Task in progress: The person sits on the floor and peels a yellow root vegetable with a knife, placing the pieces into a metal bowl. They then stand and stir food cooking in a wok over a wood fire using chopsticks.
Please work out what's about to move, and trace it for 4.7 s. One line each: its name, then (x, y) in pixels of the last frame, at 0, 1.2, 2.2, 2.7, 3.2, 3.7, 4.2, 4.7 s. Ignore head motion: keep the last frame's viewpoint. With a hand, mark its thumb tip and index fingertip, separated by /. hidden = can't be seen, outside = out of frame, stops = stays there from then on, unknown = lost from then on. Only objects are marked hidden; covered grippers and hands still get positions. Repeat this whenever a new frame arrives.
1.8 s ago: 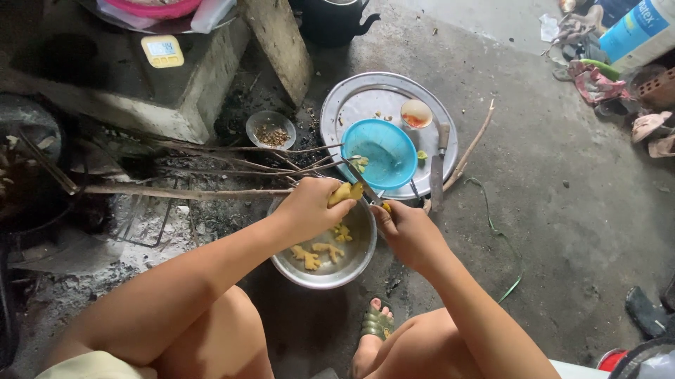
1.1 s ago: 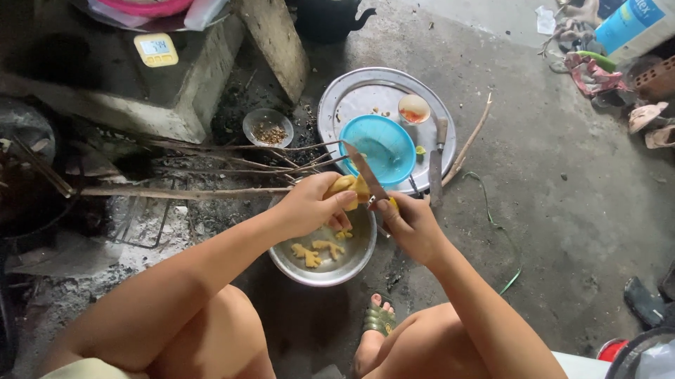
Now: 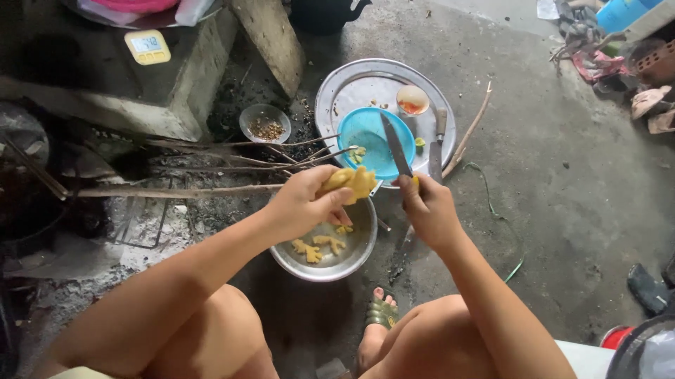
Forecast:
knobbly yellow ginger root: (351, 183) (345, 174) (350, 182) (335, 197) stops
yellow-handled knife: (404, 165) (387, 182) (380, 197) (380, 217) (355, 229) (359, 220) stops
left hand: (350, 192)/(355, 180) (342, 181)/(343, 166) (347, 188)/(355, 183) (331, 178)/(335, 191) (346, 178)/(346, 195) (342, 174)/(341, 195) (340, 171)/(341, 193) (340, 173)/(345, 191)
right hand: (403, 178)/(396, 190) (392, 191)/(384, 217) (392, 201)/(382, 212) (391, 234)/(392, 220) (358, 245)/(374, 224) (364, 236)/(382, 219) (371, 242)/(387, 223) (370, 238)/(384, 221)

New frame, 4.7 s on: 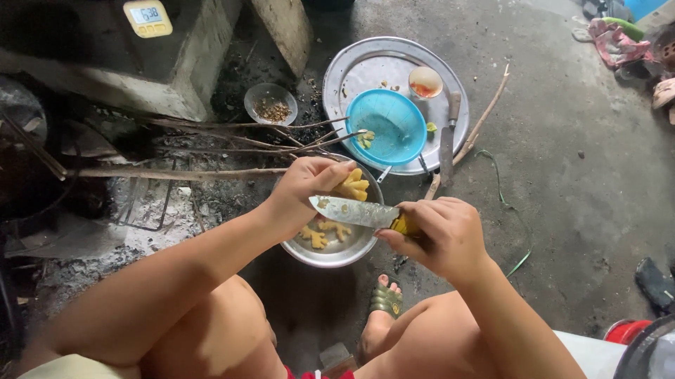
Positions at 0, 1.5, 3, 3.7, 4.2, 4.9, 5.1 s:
knobbly yellow ginger root: (351, 186) (330, 180) (338, 204) (359, 224) (365, 227) (351, 218) (354, 215)
yellow-handled knife: (376, 215) (390, 205) (391, 218) (378, 255) (377, 249) (372, 245) (369, 238)
left hand: (354, 162)/(358, 182) (330, 147)/(337, 173) (349, 177)/(338, 200) (360, 195)/(352, 215) (359, 195)/(349, 223) (358, 184)/(347, 208) (362, 197)/(363, 212)
right hand: (383, 232)/(399, 214) (394, 221)/(413, 204) (398, 235)/(406, 211) (391, 268)/(392, 241) (389, 261)/(392, 239) (383, 259)/(389, 237) (377, 255)/(386, 229)

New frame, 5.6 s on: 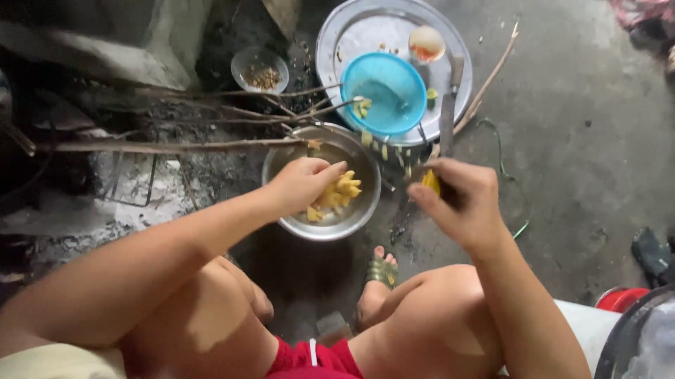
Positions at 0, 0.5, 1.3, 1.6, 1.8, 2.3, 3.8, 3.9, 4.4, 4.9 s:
knobbly yellow ginger root: (337, 191) (323, 195) (294, 227) (294, 227) (294, 227) (294, 227) hidden hidden hidden hidden
yellow-handled knife: (406, 166) (390, 201) (401, 139) (403, 164) (402, 158) (351, 119) stops
pair of wooden chopsticks: (15, 136) (15, 136) (15, 136) (15, 136) (15, 136) (15, 136) outside outside outside outside
left hand: (344, 168)/(336, 190) (316, 194)/(307, 189) (250, 203)/(242, 192) (240, 202)/(232, 190) (193, 198)/(189, 190) outside outside outside outside outside
right hand: (409, 191)/(415, 181) (398, 216)/(425, 222) (404, 147)/(414, 155) (408, 168)/(420, 170) (424, 165)/(427, 166) (380, 34)/(366, 46) outside outside outside outside

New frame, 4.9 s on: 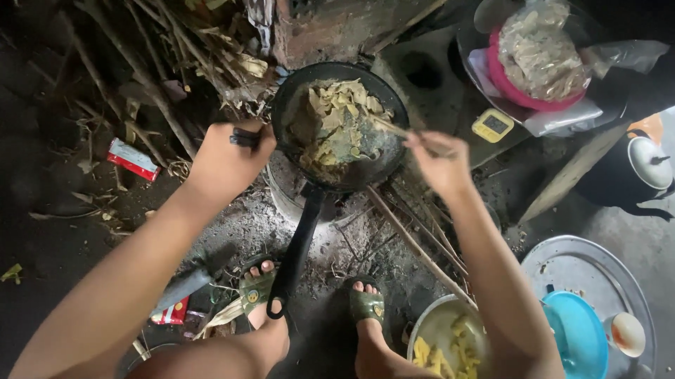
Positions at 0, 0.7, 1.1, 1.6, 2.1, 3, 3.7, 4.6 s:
pair of black chopsticks: (266, 143) (270, 146) (270, 144) (279, 143) (271, 137) (292, 121) (291, 113) (290, 122)
pair of wooden chopsticks: (409, 137) (387, 173) (399, 178) (398, 185) (405, 182) (420, 140) (432, 154) (426, 154)
left hand: (268, 132)/(254, 164) (276, 136)/(272, 151) (276, 138)/(274, 148) (277, 135)/(270, 154) (273, 126)/(258, 160) (302, 122)/(302, 119) (291, 127)/(283, 130) (283, 116)/(295, 129)
right hand: (408, 145)/(409, 140) (392, 176)/(389, 178) (392, 180)/(390, 179) (389, 180)/(388, 181) (402, 172)/(401, 173) (410, 137)/(414, 134) (417, 150)/(419, 151) (430, 146)/(420, 153)

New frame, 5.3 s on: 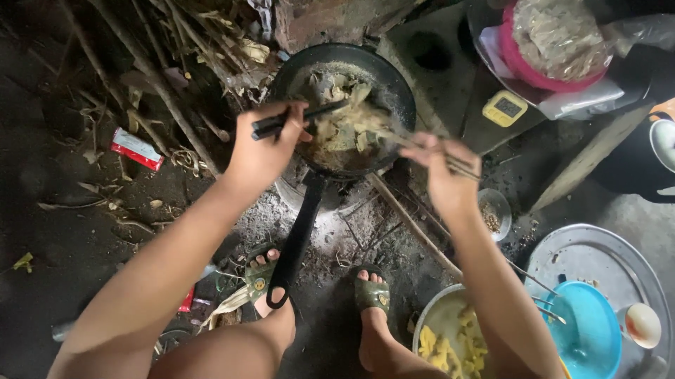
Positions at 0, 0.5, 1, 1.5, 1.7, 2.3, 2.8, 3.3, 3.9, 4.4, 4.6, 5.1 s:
pair of black chopsticks: (299, 117) (290, 125) (276, 119) (278, 120) (284, 115) (289, 117) (279, 124) (297, 141) (304, 149) (293, 138) (290, 134) (301, 134)
pair of wooden chopsticks: (422, 147) (415, 151) (428, 140) (411, 142) (413, 128) (413, 126) (409, 149) (387, 165) (380, 151) (386, 128) (386, 138) (380, 139)
left hand: (299, 112)/(312, 119) (300, 123)/(302, 138) (281, 112)/(289, 126) (291, 117)/(300, 122) (289, 104)/(296, 114) (296, 116)/(296, 117) (293, 121)/(297, 133) (303, 141)/(305, 158) (313, 146)/(315, 141) (298, 133)/(299, 124) (302, 136)/(306, 128) (307, 137)/(306, 132)
right hand: (430, 137)/(415, 138) (415, 148)/(404, 154) (440, 140)/(430, 143) (421, 135)/(406, 135) (417, 132)/(409, 138) (416, 131)/(410, 137) (420, 140)/(404, 142) (397, 153)/(382, 154) (382, 152)/(375, 151) (387, 142)/(383, 138) (386, 135)/(377, 138) (376, 143)/(371, 147)

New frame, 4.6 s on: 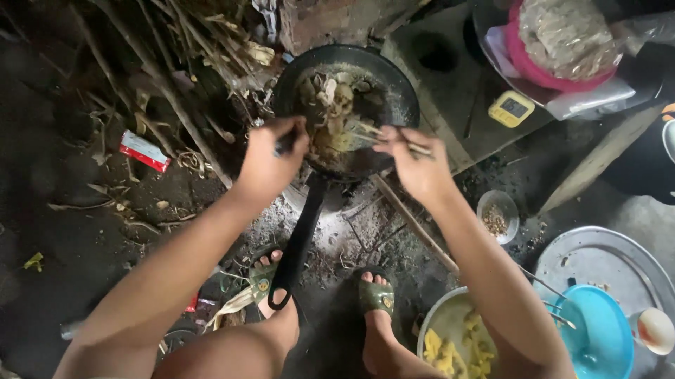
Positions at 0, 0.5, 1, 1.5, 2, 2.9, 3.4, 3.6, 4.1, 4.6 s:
pair of black chopsticks: (294, 136) (306, 136) (293, 138) (283, 136) (278, 129) (286, 150) (288, 147) (300, 151) (303, 132) (315, 111)
pair of wooden chopsticks: (390, 140) (384, 141) (403, 157) (429, 141) (410, 156) (407, 162) (400, 153) (382, 160) (386, 147) (375, 114)
left hand: (306, 138)/(310, 130) (311, 139)/(310, 134) (301, 139)/(307, 131) (290, 143)/(292, 146) (286, 127)/(301, 126) (297, 151)/(301, 145) (297, 147)/(306, 138) (313, 146)/(317, 140) (312, 131)/(313, 129) (318, 120)/(319, 108)
right hand: (391, 137)/(381, 139) (380, 145)/(375, 149) (429, 135)/(412, 143) (436, 140)/(432, 153) (424, 141)/(403, 141) (401, 159)/(395, 171) (396, 160)/(395, 149) (381, 159)/(375, 157) (379, 148)/(375, 145) (379, 122)/(375, 118)

